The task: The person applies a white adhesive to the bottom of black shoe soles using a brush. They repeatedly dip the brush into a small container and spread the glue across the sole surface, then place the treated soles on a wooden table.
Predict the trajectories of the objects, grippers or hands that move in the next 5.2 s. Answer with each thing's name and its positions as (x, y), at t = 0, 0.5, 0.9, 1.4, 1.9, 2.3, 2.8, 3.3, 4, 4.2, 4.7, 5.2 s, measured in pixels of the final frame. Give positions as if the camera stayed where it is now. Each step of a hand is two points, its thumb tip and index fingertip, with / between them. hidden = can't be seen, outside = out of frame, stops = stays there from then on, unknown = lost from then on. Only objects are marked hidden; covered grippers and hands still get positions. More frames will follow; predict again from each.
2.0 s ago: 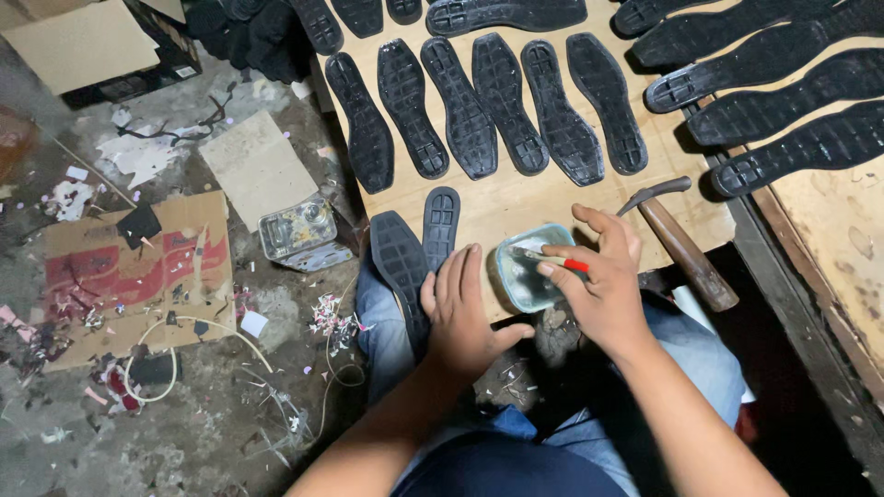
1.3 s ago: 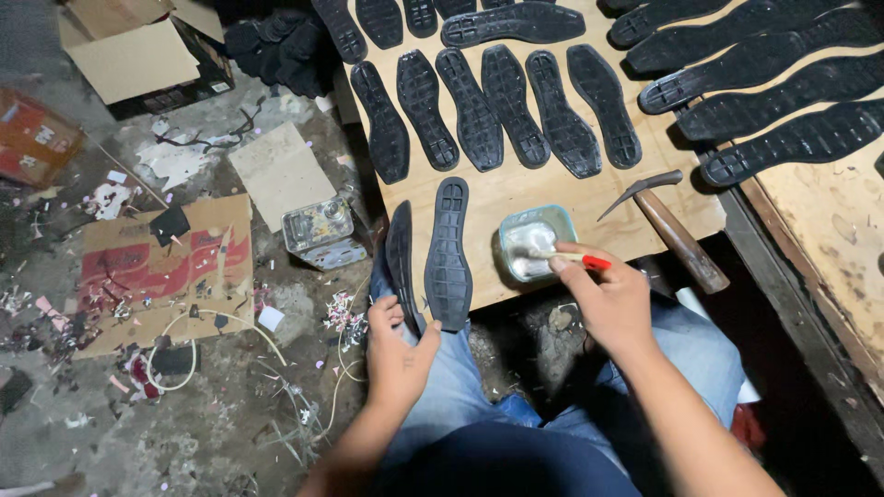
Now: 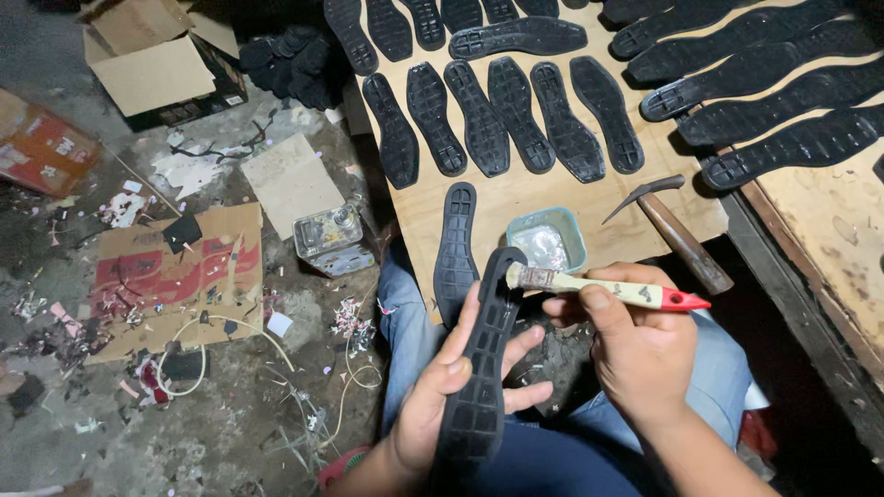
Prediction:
black rubber shoe sole: (482, 370) (492, 367) (487, 369) (457, 366) (458, 364) (461, 357) (463, 367) (448, 353) (428, 341) (423, 338) (458, 340) (462, 337)
brush with red-tipped cream handle: (605, 289) (596, 324) (611, 299) (634, 305) (593, 331) (551, 385) (587, 299) (555, 238) (555, 239) (575, 248) (583, 338) (570, 371)
left hand: (462, 360)/(482, 288) (470, 375)/(498, 294) (470, 377)/(498, 294) (429, 361)/(483, 286) (428, 355)/(482, 279) (435, 348)/(479, 272) (439, 362)/(494, 286) (430, 334)/(467, 288) (394, 322)/(447, 295) (383, 329)/(447, 286) (408, 356)/(484, 278) (415, 354)/(478, 276)
right hand: (597, 296)/(597, 277) (578, 329)/(590, 308) (587, 304)/(602, 284) (609, 312)/(615, 291) (569, 346)/(574, 323) (530, 382)/(539, 361) (570, 308)/(577, 290) (541, 244)/(548, 226) (544, 250)/(552, 236) (563, 257)/(569, 241) (571, 357)/(572, 329) (553, 379)/(556, 356)

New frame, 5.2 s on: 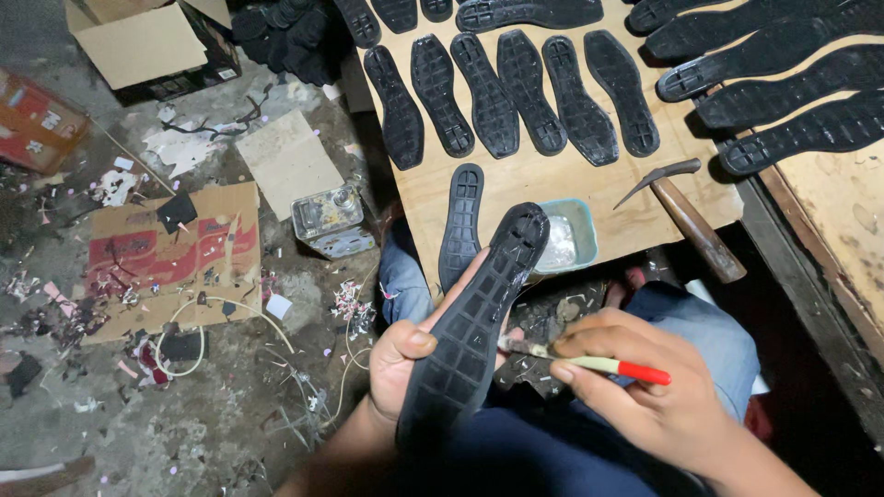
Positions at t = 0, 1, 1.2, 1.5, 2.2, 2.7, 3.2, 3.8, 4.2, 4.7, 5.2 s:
black rubber shoe sole: (472, 326) (490, 276) (486, 267) (487, 255) (505, 253) (529, 270) (508, 257) (416, 287) (419, 295) (486, 307) (511, 300)
brush with red-tipped cream handle: (584, 362) (610, 361) (582, 399) (597, 389) (603, 395) (565, 391) (592, 413) (562, 238) (576, 235) (655, 277) (600, 299)
left hand: (425, 344)/(488, 263) (439, 297)/(502, 210) (435, 279)/(487, 196) (438, 263)/(485, 178) (457, 250)/(510, 181) (489, 256)/(537, 195) (459, 247)/(512, 179) (360, 270)/(409, 223) (377, 301)/(438, 246) (407, 282)/(482, 235) (455, 297)/(508, 234)
right hand: (566, 370)/(570, 347) (585, 369)/(594, 346) (561, 404)/(564, 381) (579, 400)/(582, 373) (592, 412)/(585, 388) (567, 409)/(554, 386) (584, 424)/(571, 408) (547, 250)/(550, 235) (568, 246)/(570, 230) (658, 276)/(647, 264) (585, 297)/(585, 285)

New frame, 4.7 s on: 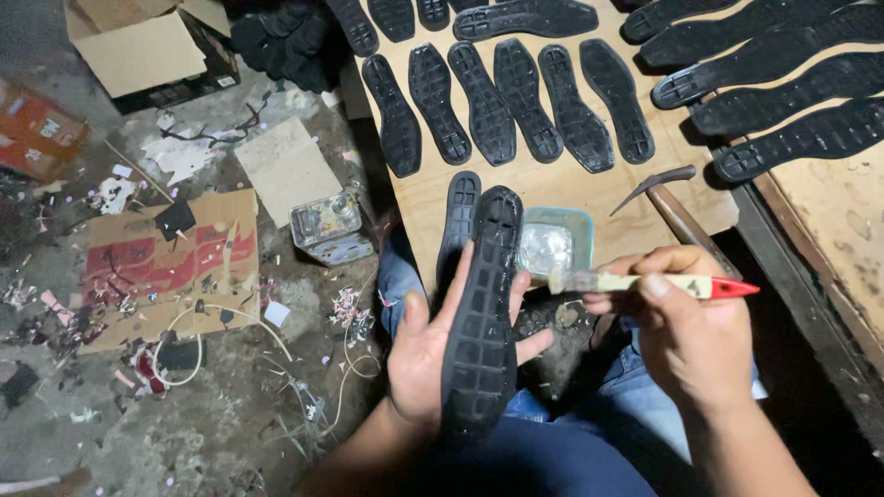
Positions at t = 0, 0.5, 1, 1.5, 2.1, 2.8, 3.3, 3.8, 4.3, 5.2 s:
black rubber shoe sole: (483, 315) (509, 308) (519, 318) (507, 294) (514, 314) (506, 293) (491, 293) (436, 310) (429, 301) (510, 311)
brush with red-tipped cream handle: (652, 284) (597, 307) (631, 278) (586, 332) (610, 284) (556, 410) (622, 352) (553, 235) (572, 240) (575, 347)
left hand: (405, 291)/(479, 243) (452, 305)/(505, 242) (442, 291)/(524, 241) (453, 288)/(499, 228) (436, 277)/(519, 246) (416, 240)/(507, 207) (404, 244)/(492, 205) (359, 271)/(443, 237) (344, 272)/(437, 235) (432, 252)/(528, 239)
right hand: (654, 283)/(644, 271) (582, 305)/(582, 292) (609, 284)/(618, 263) (564, 334)/(564, 319) (590, 299)/(591, 274) (538, 413)/(535, 392) (599, 355)/(605, 326) (540, 249)/(543, 231) (563, 252)/(567, 233) (562, 366)/(565, 338)

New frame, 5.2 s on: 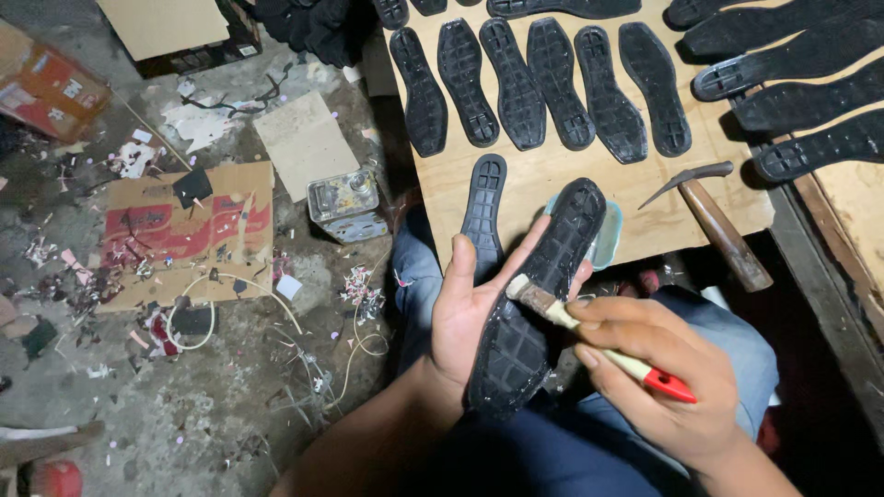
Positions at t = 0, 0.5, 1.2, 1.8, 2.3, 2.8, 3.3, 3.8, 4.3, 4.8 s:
black rubber shoe sole: (532, 300) (528, 284) (517, 268) (497, 240) (529, 274) (517, 299) (500, 311) (485, 331) (482, 343) (468, 346)
brush with red-tipped cream handle: (598, 340) (566, 413) (563, 401) (597, 386) (615, 299) (649, 258) (569, 344) (638, 283) (623, 284) (653, 263)
left hand: (456, 234)/(555, 227) (447, 227)/(547, 204) (439, 213)/(519, 184) (409, 201)/(490, 157) (451, 227)/(545, 202) (435, 256)/(540, 237) (441, 255)/(542, 254) (442, 285)/(520, 263) (445, 302)/(521, 272) (431, 306)/(501, 281)
right hand: (583, 358)/(589, 330) (553, 423)/(553, 406) (558, 416)/(554, 395) (577, 396)/(584, 375) (592, 311)/(602, 292) (635, 262)/(647, 248) (549, 349)/(553, 318) (613, 294)/(615, 277) (608, 280)/(611, 265) (638, 271)/(636, 255)

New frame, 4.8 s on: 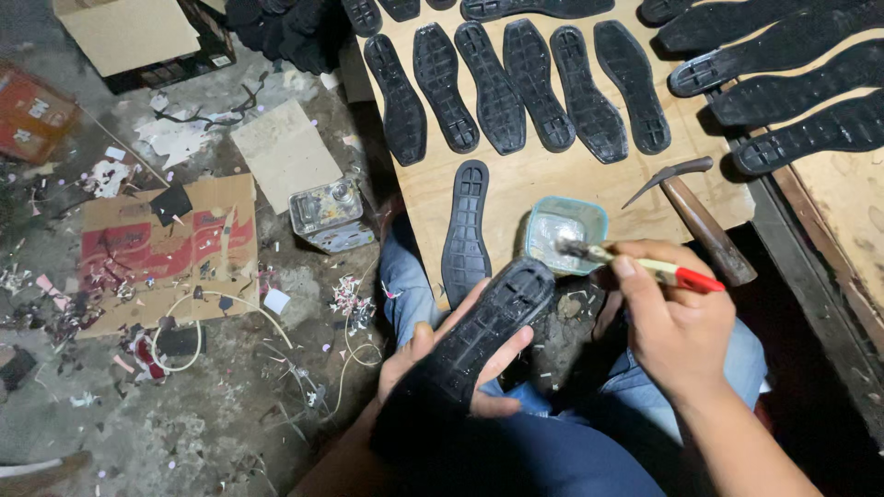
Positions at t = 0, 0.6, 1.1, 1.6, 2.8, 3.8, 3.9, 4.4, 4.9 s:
black rubber shoe sole: (459, 359) (423, 351) (415, 349) (426, 351) (448, 366) (457, 365) (463, 364) (458, 366) (461, 316)
brush with red-tipped cream handle: (639, 265) (627, 239) (562, 241) (629, 249) (642, 296) (608, 324) (568, 346) (642, 301) (592, 316)
left hand: (419, 321)/(489, 289) (377, 306)/(453, 281) (365, 303)/(453, 288) (381, 325)/(460, 289) (406, 355)/(475, 294) (425, 343)/(488, 295) (425, 344)/(494, 297) (421, 358)/(486, 302) (397, 269)/(494, 238)
right hand: (625, 274)/(622, 257) (616, 252)/(613, 234) (556, 254)/(557, 234) (615, 255)/(620, 239) (631, 299)/(646, 280) (592, 340)/(602, 313) (558, 358)/(568, 338) (635, 300)/(633, 281) (587, 335)/(586, 313)

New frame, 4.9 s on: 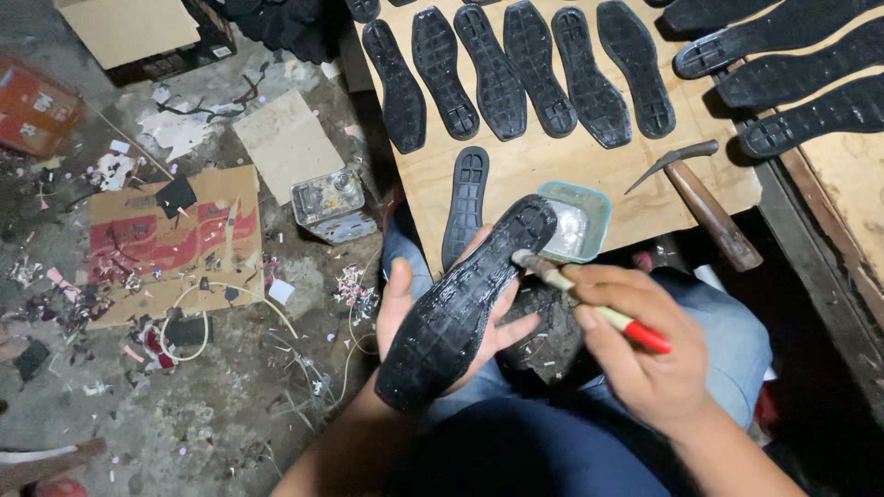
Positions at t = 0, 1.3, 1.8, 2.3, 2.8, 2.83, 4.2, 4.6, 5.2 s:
black rubber shoe sole: (460, 304) (425, 288) (433, 291) (476, 307) (477, 288) (480, 286) (505, 236) (511, 243) (462, 245)
brush with red-tipped cream handle: (591, 302) (565, 223) (595, 215) (615, 316) (611, 356) (615, 348) (552, 376) (544, 389) (612, 232)
left hand: (395, 257)/(493, 225) (367, 276)/(440, 238) (377, 295)/(455, 240) (418, 327)/(509, 271) (424, 296)/(515, 255) (427, 295)/(518, 256) (453, 222)/(511, 173) (430, 213)/(518, 182) (388, 218)/(452, 185)
right hand: (586, 321)/(585, 299) (560, 237)/(562, 218) (587, 228)/(595, 209) (612, 338)/(620, 316) (587, 364)/(592, 339) (589, 361)/(594, 335) (541, 406)/(540, 377) (547, 416)/(537, 395) (600, 245)/(609, 224)

